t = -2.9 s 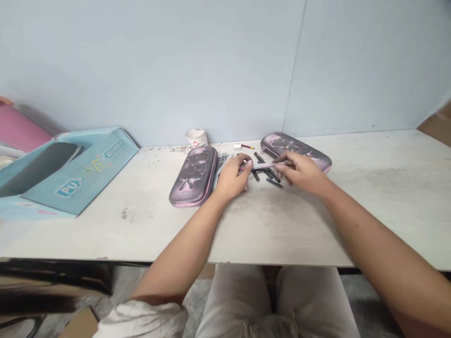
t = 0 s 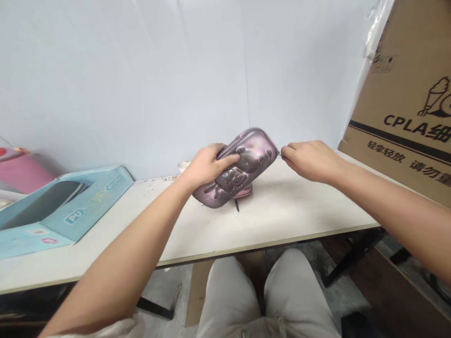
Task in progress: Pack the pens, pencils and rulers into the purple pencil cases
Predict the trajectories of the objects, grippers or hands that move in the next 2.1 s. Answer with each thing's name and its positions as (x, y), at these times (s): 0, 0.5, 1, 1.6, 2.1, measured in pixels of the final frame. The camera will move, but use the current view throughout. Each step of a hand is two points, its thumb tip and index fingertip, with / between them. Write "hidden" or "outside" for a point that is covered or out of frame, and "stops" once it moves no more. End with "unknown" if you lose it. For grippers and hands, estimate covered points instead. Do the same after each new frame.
purple embossed pencil case: (236, 168) (233, 147) (296, 170) (316, 179) (329, 157)
left hand: (241, 158)/(233, 156) (207, 146)/(226, 144) (289, 154)/(283, 164) (300, 168)/(285, 159) (339, 148)/(330, 142)
right hand: (289, 157)/(287, 159) (256, 194)/(251, 195) (303, 164)/(297, 155) (339, 178)/(334, 172) (352, 162)/(348, 140)

